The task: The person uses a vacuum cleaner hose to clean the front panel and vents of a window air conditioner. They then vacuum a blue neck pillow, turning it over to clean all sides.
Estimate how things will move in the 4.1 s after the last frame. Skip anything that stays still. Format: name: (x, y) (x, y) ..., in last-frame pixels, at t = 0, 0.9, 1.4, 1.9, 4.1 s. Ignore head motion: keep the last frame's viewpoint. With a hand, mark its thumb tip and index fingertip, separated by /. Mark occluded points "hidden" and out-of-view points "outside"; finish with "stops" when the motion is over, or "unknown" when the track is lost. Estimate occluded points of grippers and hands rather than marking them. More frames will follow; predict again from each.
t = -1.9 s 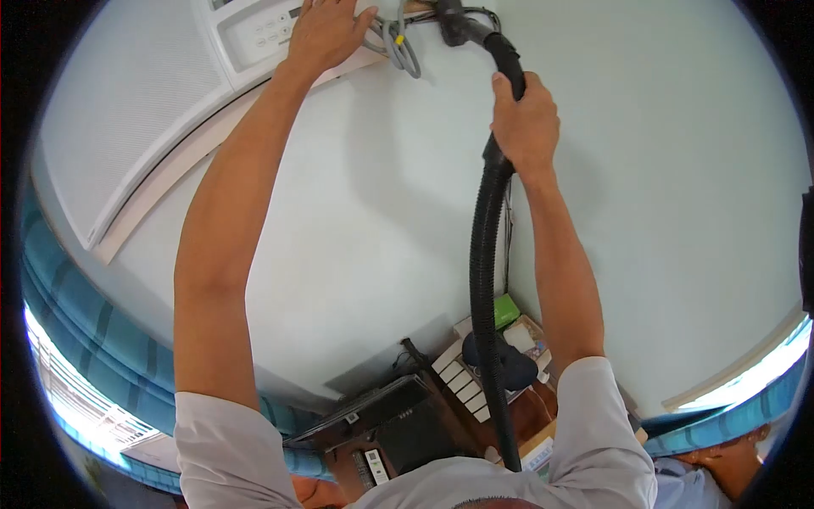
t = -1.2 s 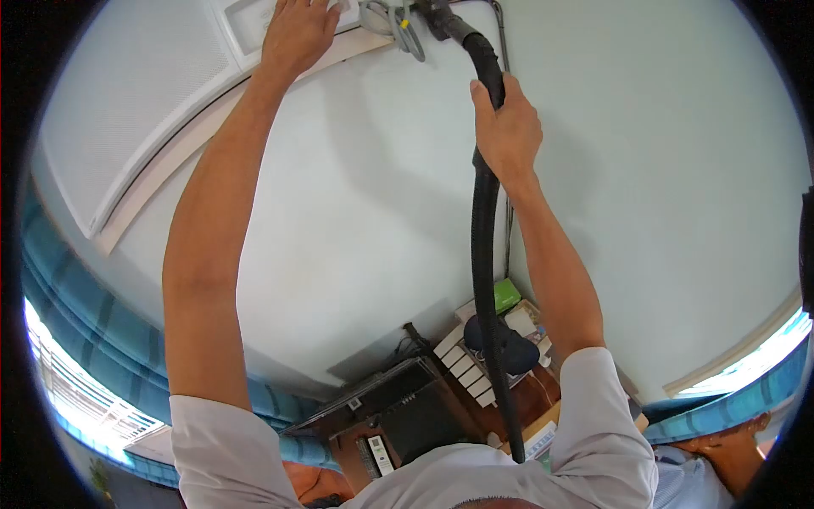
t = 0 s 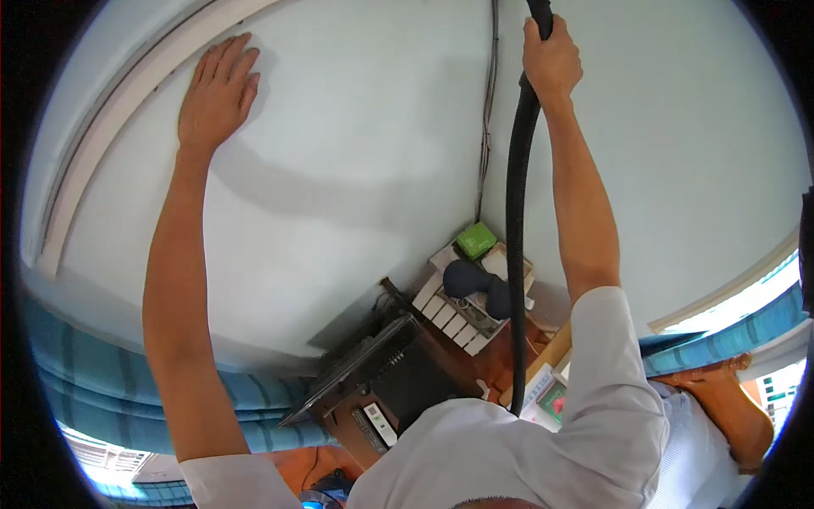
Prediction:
black vacuum hose with brush nozzle: (542, 20) (518, 165) (511, 222) (508, 236) hidden
left hand: (250, 70)/(253, 44) (255, 72)/(254, 49) (193, 81)/(234, 46) (178, 78)/(221, 58) unknown
right hand: (527, 19)/(546, 21) (508, 172)/(525, 170) (507, 221)/(506, 228) (515, 215)/(509, 218) unknown

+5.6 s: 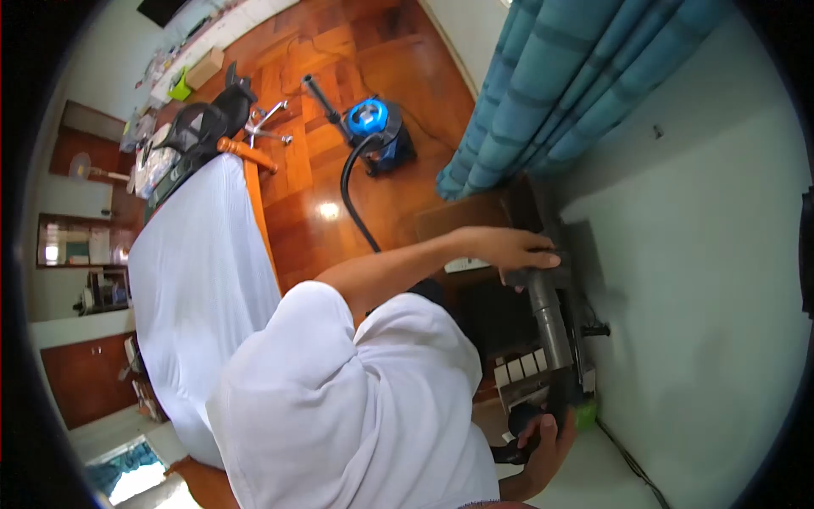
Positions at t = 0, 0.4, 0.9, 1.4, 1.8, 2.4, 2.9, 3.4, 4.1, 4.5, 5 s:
black vacuum hose with brush nozzle: (558, 388) (569, 404) (554, 499) (544, 471) (544, 445) (523, 476) (508, 463) (531, 463) (507, 475) (466, 475) (497, 463)
navy blue neck pillow: (524, 417) (524, 417) (524, 417) (547, 404) (543, 396) (537, 396) (539, 389) (536, 393) (532, 390) (536, 382) (557, 380)
left hand: (554, 258)/(551, 254) (610, 265)/(597, 269) (580, 390)/(575, 390) (563, 400)/(584, 387) (556, 394)/(584, 386) (561, 388)/(585, 382) (564, 384)/(584, 383) (553, 404)/(559, 385) (547, 413)/(548, 392) (556, 400)/(559, 382) (564, 399)/(564, 388)
right hand: (547, 412)/(552, 400) (540, 424)/(547, 419) (546, 501)/(538, 495) (542, 471)/(535, 466) (548, 448)/(539, 441) (522, 477)/(513, 469) (506, 467)/(498, 462) (531, 465)/(523, 461) (504, 476)/(496, 471) (465, 478)/(456, 474) (494, 467)/(486, 462)

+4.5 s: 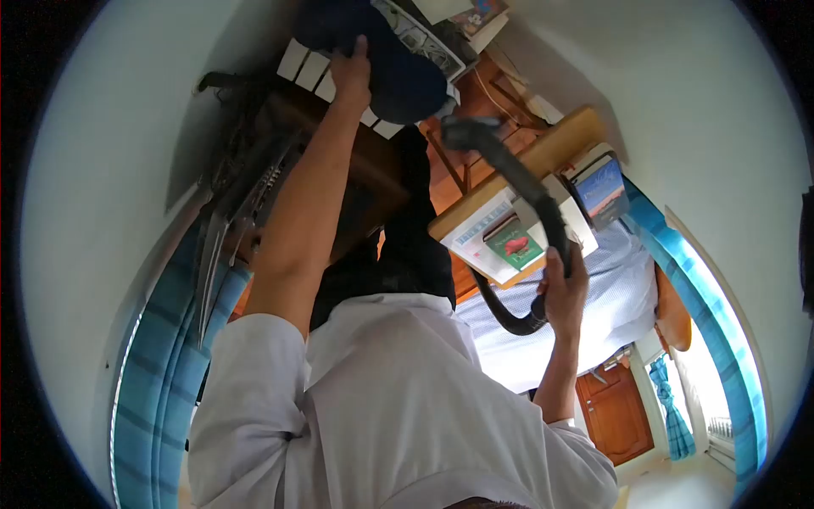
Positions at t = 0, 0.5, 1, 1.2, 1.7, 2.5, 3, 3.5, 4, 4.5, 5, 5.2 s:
black vacuum hose with brush nozzle: (552, 223) (507, 192) (558, 242) (585, 257) (578, 248) (551, 262) (462, 339) (491, 336) (514, 334) (527, 342) (492, 335) (534, 325)
navy blue neck pillow: (379, 57) (339, 58) (341, 131) (294, 157) (313, 355) (301, 268) (291, 156) (288, 187) (289, 209) (295, 251) (296, 212) (234, 189)
left hand: (371, 35)/(347, 38) (338, 59)/(333, 52) (325, 96)/(336, 89) (291, 124)/(307, 114) (315, 266)/(363, 253) (311, 238)/(319, 174) (273, 126)/(287, 97) (290, 125)/(242, 77) (307, 157)/(287, 134) (293, 187)/(307, 170) (274, 147)/(276, 115) (220, 143)/(200, 116)
right hand: (552, 241)/(549, 242) (510, 215)/(507, 216) (569, 273)/(554, 263) (578, 278)/(572, 271) (566, 273)/(558, 265) (529, 289)/(546, 262) (449, 356)/(481, 319) (481, 344)/(518, 320) (502, 342)/(542, 325) (518, 349)/(550, 335) (495, 345)/(524, 338) (524, 335)/(555, 321)

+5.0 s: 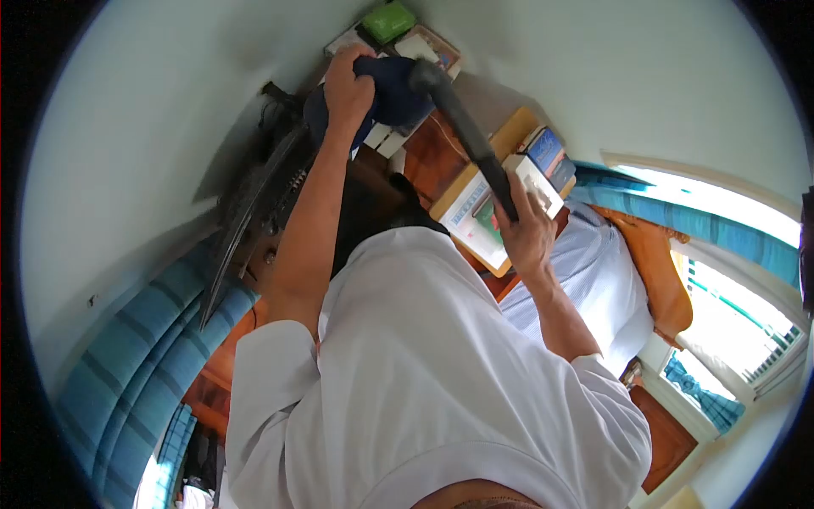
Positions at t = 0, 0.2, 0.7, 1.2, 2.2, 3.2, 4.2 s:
black vacuum hose with brush nozzle: (497, 181) (527, 200) (475, 157) (491, 180) (572, 174) (548, 162) (436, 195)
navy blue neck pillow: (378, 89) (362, 59) (355, 101) (343, 78) (375, 78) (328, 105) (367, 73)
left hand: (360, 75)/(370, 55) (340, 58)/(339, 40) (330, 84)/(342, 72) (336, 53)/(308, 41) (351, 101)/(349, 59) (287, 74)/(301, 75) (327, 45)/(354, 33)
right hand: (503, 198)/(517, 165) (524, 214)/(540, 189) (464, 167)/(481, 147) (483, 190)/(496, 179) (577, 157)/(564, 179) (531, 178)/(541, 161) (424, 216)/(440, 193)

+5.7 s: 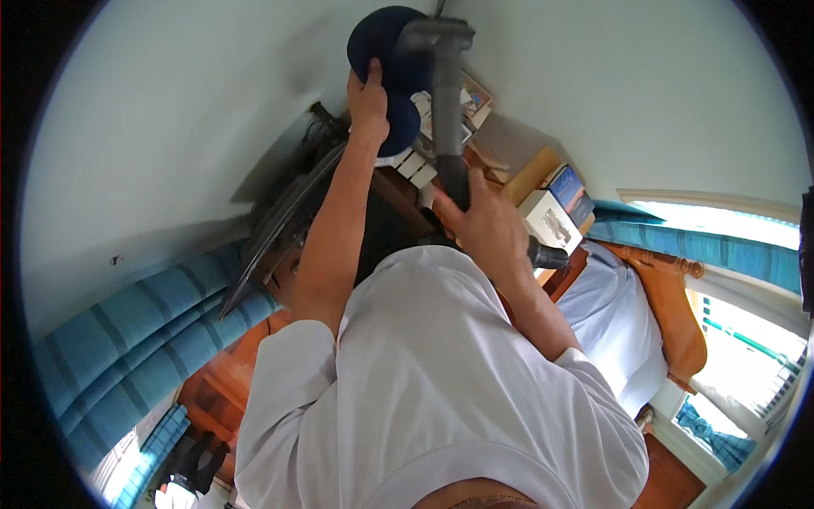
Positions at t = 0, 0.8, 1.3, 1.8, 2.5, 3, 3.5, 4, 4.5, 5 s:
black vacuum hose with brush nozzle: (452, 178) (470, 229) (520, 142) (528, 180) (495, 211) (463, 238) (464, 215) (477, 165) (516, 166) (470, 198)
navy blue neck pillow: (394, 76) (367, 65) (392, 73) (391, 76) (352, 61) (353, 62) (369, 56) (396, 53) (379, 55) (367, 53)
left hand: (369, 55)/(369, 53) (337, 44)/(342, 28) (358, 53)/(363, 37) (351, 53)/(358, 37) (320, 33)/(310, 13) (323, 46)/(343, 8) (343, 23)/(342, 1) (354, 19)/(337, 13) (369, 39)/(339, 28) (349, 25)/(335, 10)
right hand: (440, 193)/(472, 183) (461, 241)/(485, 229) (529, 141)/(495, 119) (541, 160)/(501, 118) (466, 209)/(487, 180) (457, 241)/(472, 207) (448, 218)/(474, 176) (459, 165)/(488, 136) (483, 161)/(512, 134) (447, 198)/(471, 166)

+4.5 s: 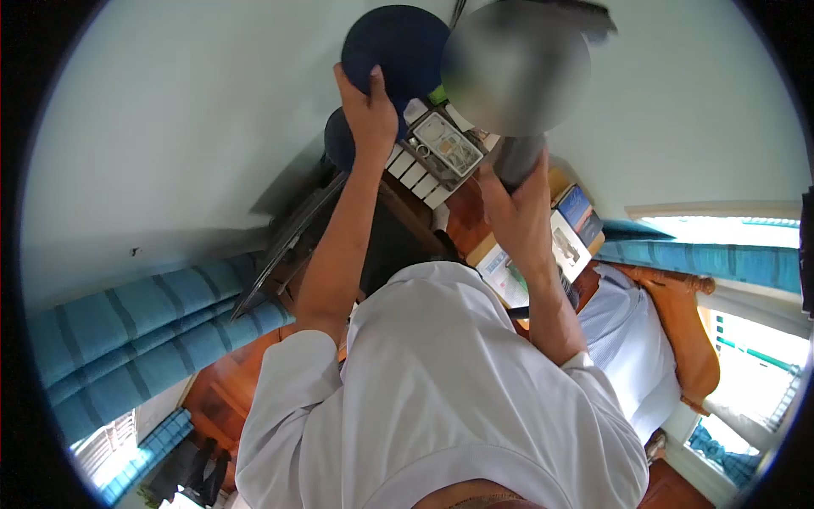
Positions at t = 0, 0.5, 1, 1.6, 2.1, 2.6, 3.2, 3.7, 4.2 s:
black vacuum hose with brush nozzle: (513, 176) (473, 210) (448, 228) (484, 207) (477, 221) (537, 180) (507, 143) (530, 181) (481, 232)
navy blue neck pillow: (388, 76) (377, 74) (350, 51) (378, 82) (374, 66) (434, 125) (458, 106) (397, 83) (349, 69)
left hand: (379, 62)/(353, 51) (360, 48)/(348, 35) (326, 14)/outside (316, 42)/(339, 20) (322, 22)/(334, 4) (411, 76)/(429, 63) (428, 119)/(412, 91) (364, 60)/(369, 46) (293, 43)/(318, 27)
right hand: (480, 171)/(509, 147) (452, 210)/(475, 181) (442, 226)/(456, 191) (465, 210)/(482, 170) (472, 224)/(488, 180) (533, 141)/(546, 100) (501, 108)/(514, 106) (505, 179)/(508, 171) (470, 242)/(478, 201)

